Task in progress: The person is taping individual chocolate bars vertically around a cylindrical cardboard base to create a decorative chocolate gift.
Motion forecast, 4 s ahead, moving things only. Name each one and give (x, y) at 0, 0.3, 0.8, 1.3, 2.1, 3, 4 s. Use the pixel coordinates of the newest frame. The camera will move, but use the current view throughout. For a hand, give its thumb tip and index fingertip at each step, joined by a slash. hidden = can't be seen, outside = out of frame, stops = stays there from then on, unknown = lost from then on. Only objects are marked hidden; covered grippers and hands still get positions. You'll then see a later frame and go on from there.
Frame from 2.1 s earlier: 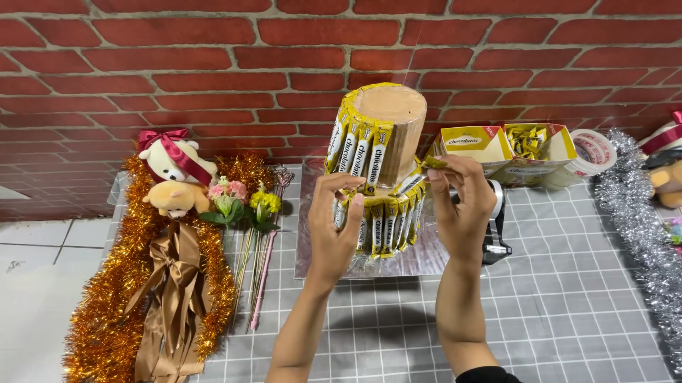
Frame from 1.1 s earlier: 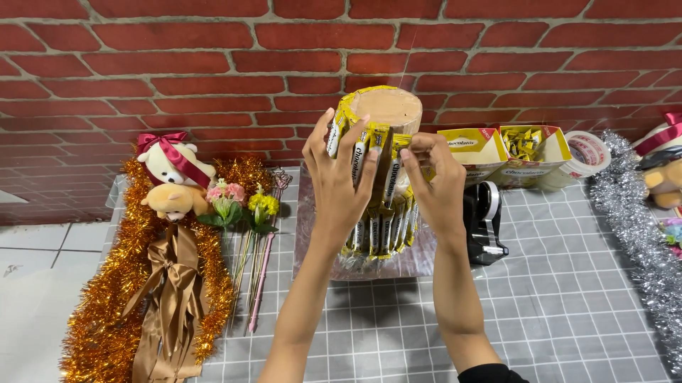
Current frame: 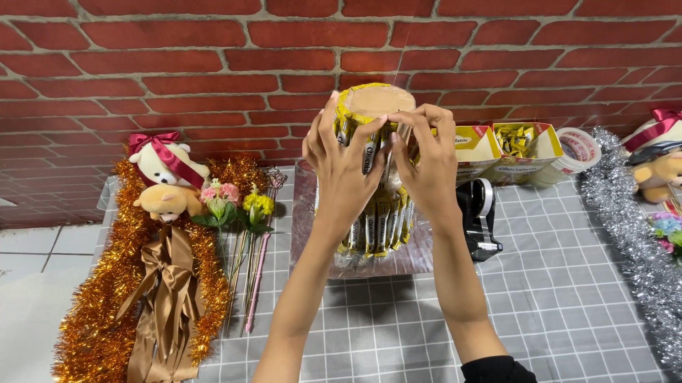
right hand: (397, 134)/(392, 118) (394, 133)/(388, 118) (483, 184)/(474, 183) (491, 238)/(486, 240) (487, 254)/(483, 257) (401, 113)/(394, 117) (394, 114)/(417, 91)

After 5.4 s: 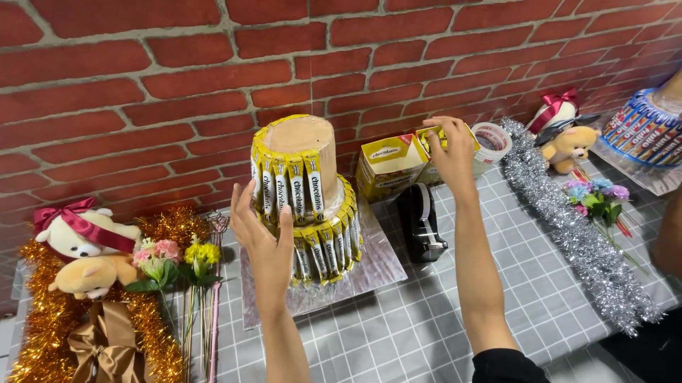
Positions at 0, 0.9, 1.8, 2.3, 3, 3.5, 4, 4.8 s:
yellow and white chocolate bar: hidden (462, 142) (382, 228) (341, 232) (332, 235) (332, 234) (320, 231) (335, 220)
left hand: (287, 208)/(255, 183) (287, 209)/(251, 184) (351, 245)/(351, 231) (311, 231)/(296, 211) (336, 240)/(332, 237) (338, 238)/(339, 233) (324, 242)/(330, 228) (316, 238)/(317, 214)
right hand: (432, 133)/(424, 126) (472, 133)/(470, 129) (438, 201)/(421, 205) (403, 227)/(404, 221) (346, 233)/(333, 230) (341, 235)/(329, 225) (335, 245)/(328, 229) (357, 208)/(351, 195)

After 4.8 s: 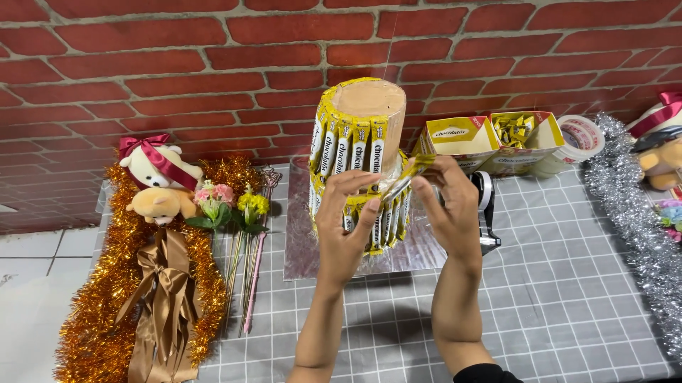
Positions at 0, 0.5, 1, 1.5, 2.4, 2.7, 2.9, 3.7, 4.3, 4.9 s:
yellow and white chocolate bar: (394, 185) (395, 152) (390, 139) stops
left hand: (375, 198)/(378, 176) (363, 188)/(366, 175) (388, 130)/(387, 111) (392, 126)/(382, 111) (397, 139)/(381, 112) (396, 139)/(380, 112) (396, 140)/(378, 112) (396, 140)/(381, 113) (392, 147)/(382, 112) (394, 144)/(377, 118)
right hand: (418, 177)/(414, 164) (408, 145)/(403, 137) (399, 135)/(404, 104) (402, 141)/(395, 106) (485, 229)/(482, 232) (491, 229)/(486, 239) (487, 240)/(485, 250) (466, 169)/(464, 174) (397, 105)/(393, 112) (388, 106)/(385, 105)

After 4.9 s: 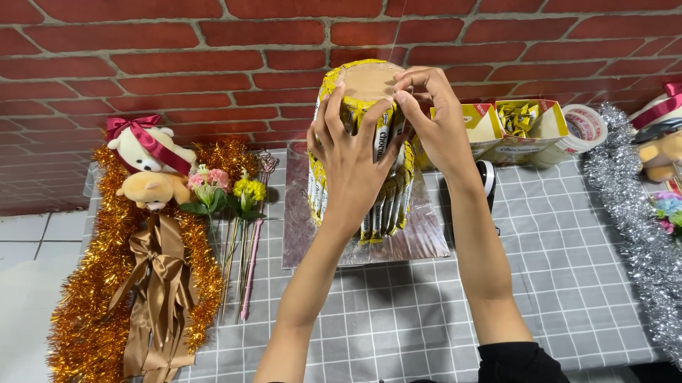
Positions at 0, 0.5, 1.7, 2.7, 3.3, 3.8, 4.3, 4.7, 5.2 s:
two-tier cardboard chocolate tower on silver board: (362, 163) (362, 163) (362, 163) (362, 163) (366, 159) (353, 178) (362, 203) (369, 210) (372, 174)
yellow and white chocolate bar: (380, 137) (380, 137) (380, 137) (380, 137) (380, 137) (358, 163) (344, 232) hidden hidden
yellow and white chocolate bar: (397, 129) (397, 130) (404, 135) (404, 135) (404, 135) (379, 160) (367, 235) (337, 249) (339, 159)
left hand: (402, 132)/(387, 104) (398, 135)/(388, 106) (361, 204)/(355, 165) (322, 198)/(321, 168) (315, 279)/(326, 278) (300, 274)/(293, 281) (298, 270)/(269, 243) (278, 236)/(270, 211) (280, 191)/(278, 184)
right hand: (399, 91)/(395, 90) (403, 96)/(390, 91) (461, 234)/(496, 217) (467, 223)/(465, 211) (430, 189)/(420, 187) (424, 218)/(417, 216) (421, 261)/(422, 254) (480, 231)/(455, 212) (448, 230)/(444, 204)

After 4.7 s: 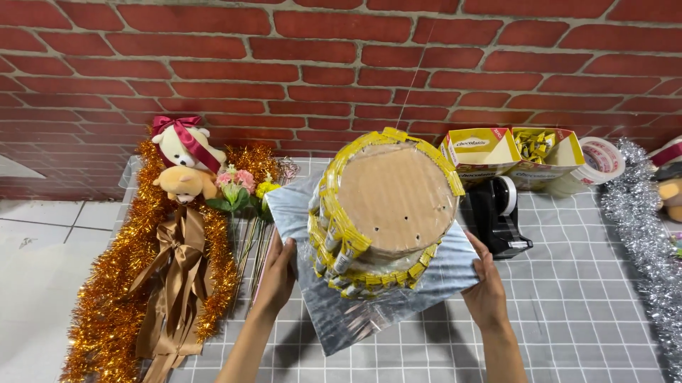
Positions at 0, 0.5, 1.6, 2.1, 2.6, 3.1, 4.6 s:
two-tier cardboard chocolate tower on silver board: (380, 221) (385, 189) (380, 180) stops
yellow and white chocolate bar: (347, 253) (355, 172) (345, 145) stops
yellow and white chocolate bar: hidden hidden hidden hidden hidden (553, 143) (399, 196)
left hand: (291, 239)/(286, 216) (297, 199)/(295, 193) (323, 212)/(312, 195) (403, 266)/(392, 238) (398, 244)/(388, 221) (403, 243)/(393, 223) (385, 215)/(384, 200)
right hand: (488, 252)/(465, 233) (456, 250)/(454, 225) (438, 257)/(440, 229) (423, 268)/(415, 246) (570, 151)/(557, 142) (551, 147)/(561, 155) (423, 189)/(406, 165)

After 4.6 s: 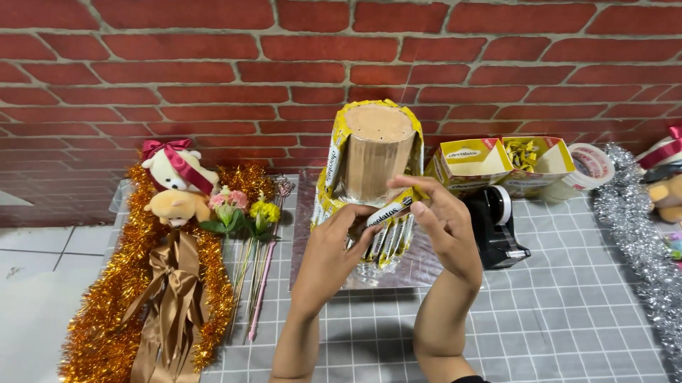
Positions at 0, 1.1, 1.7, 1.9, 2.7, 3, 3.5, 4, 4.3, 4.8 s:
yellow and white chocolate bar: (390, 210) (367, 219) (359, 220) (361, 223) (339, 228) (348, 226) (363, 229) (351, 235) (328, 221) (317, 228)
left hand: (377, 228)/(375, 213) (368, 224)/(363, 211) (349, 210)/(344, 192) (355, 208)/(352, 192) (326, 195)/(318, 171) (343, 196)/(324, 165) (349, 202)/(352, 197) (350, 192)/(350, 190) (318, 182)/(317, 185) (315, 195)/(331, 186)
right hand: (413, 202)/(396, 178) (390, 221)/(381, 208) (371, 226)/(369, 210) (369, 221)/(368, 213) (353, 223)/(347, 224) (358, 226)/(355, 230) (367, 226)/(374, 227) (356, 236)/(361, 246) (355, 294)/(352, 296) (504, 206)/(510, 207)

